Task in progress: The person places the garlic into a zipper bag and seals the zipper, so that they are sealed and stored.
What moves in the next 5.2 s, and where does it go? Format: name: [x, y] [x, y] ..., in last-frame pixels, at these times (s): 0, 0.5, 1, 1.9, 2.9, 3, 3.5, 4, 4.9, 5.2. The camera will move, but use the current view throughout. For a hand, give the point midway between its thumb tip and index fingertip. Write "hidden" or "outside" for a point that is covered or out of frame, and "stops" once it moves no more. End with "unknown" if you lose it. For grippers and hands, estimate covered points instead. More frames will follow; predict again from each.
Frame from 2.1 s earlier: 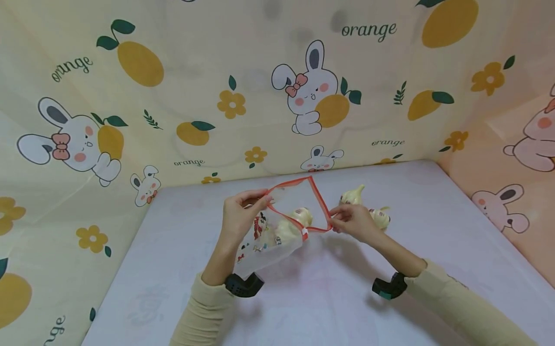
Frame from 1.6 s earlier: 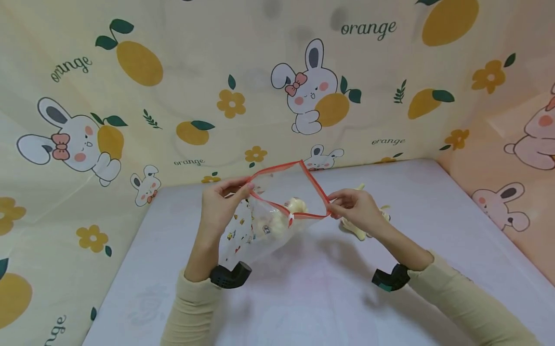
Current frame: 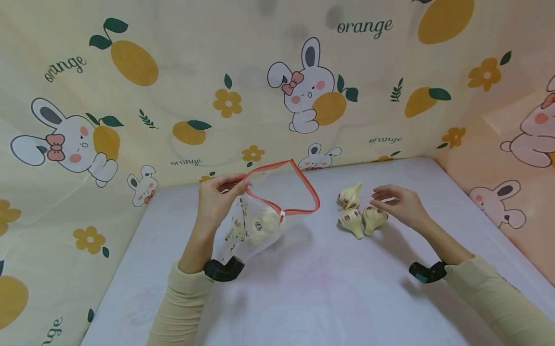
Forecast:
garlic bulb: [374, 219] [374, 219] [374, 219] [371, 218] [375, 211] [376, 209] [374, 205] [371, 199] [345, 194] [337, 191]
right hand: [377, 197] [383, 198] [383, 203] [380, 211] [382, 205] [382, 203] [381, 198] [376, 193] [356, 186] [348, 184]

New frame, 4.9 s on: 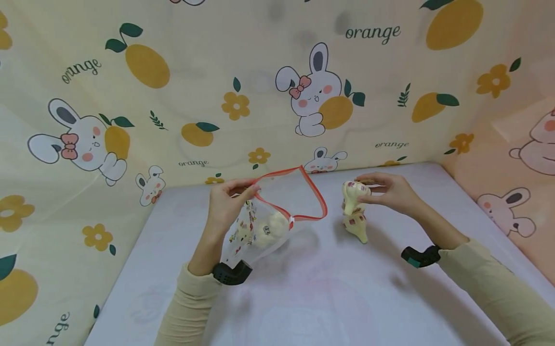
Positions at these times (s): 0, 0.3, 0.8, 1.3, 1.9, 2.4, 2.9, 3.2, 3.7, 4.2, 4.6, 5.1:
garlic bulb: [355, 194] [349, 192] [338, 189] [325, 189] [307, 194] [293, 199] hidden hidden hidden hidden hidden hidden
right hand: [362, 190] [354, 187] [345, 185] [333, 185] [315, 190] [299, 197] [291, 198] [296, 199] [313, 199] [332, 196] [343, 196] [353, 201]

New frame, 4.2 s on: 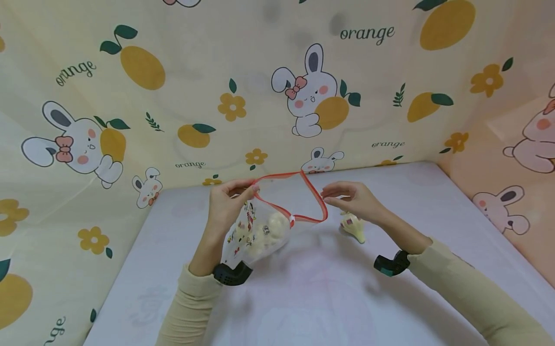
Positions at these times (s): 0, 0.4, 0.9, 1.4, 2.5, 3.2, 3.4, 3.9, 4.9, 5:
garlic bulb: [352, 226] [352, 226] [352, 226] [352, 226] [352, 226] [350, 226] [350, 226] [349, 226] [350, 212] [350, 210]
right hand: [329, 196] [340, 196] [349, 200] [355, 205] [356, 214] [356, 222] [356, 224] [356, 224] [358, 211] [358, 209]

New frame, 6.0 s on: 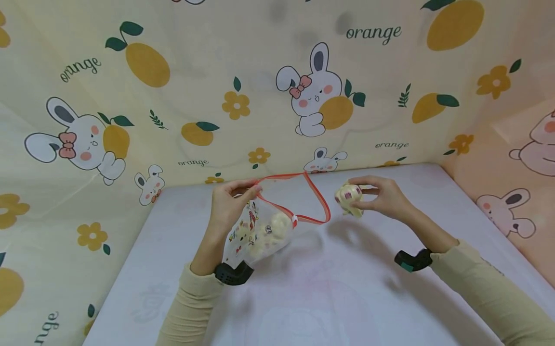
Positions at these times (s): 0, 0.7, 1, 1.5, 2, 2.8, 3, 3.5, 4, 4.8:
garlic bulb: [349, 196] [341, 190] [336, 189] [321, 192] [311, 197] [299, 201] [293, 208] stops
right hand: [355, 195] [348, 187] [343, 186] [329, 192] [318, 197] [306, 200] [304, 199] [317, 201] [332, 198] [352, 188]

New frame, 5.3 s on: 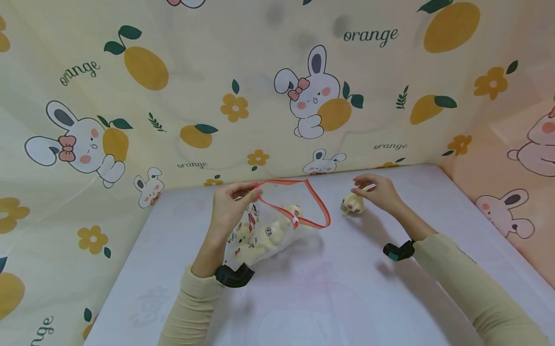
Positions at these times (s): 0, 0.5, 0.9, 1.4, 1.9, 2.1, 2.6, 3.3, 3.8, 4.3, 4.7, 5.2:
garlic bulb: [353, 204] [353, 204] [353, 204] [353, 204] [353, 204] [352, 202] [352, 202] [348, 198] [345, 195] [338, 193] [335, 192] [331, 193]
right hand: [358, 185] [366, 183] [368, 183] [370, 186] [368, 188] [368, 190] [367, 190] [366, 187] [364, 185] [362, 184] stops

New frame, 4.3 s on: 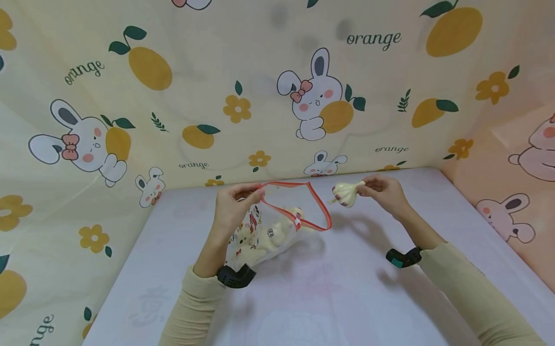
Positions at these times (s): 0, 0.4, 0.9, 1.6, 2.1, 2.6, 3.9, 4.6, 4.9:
garlic bulb: [345, 194] [343, 193] [341, 192] [336, 194] [323, 200] [310, 203] [288, 212] hidden hidden
right hand: [363, 186] [363, 186] [360, 185] [357, 188] [343, 193] [330, 196] [303, 210] [311, 209] [324, 211]

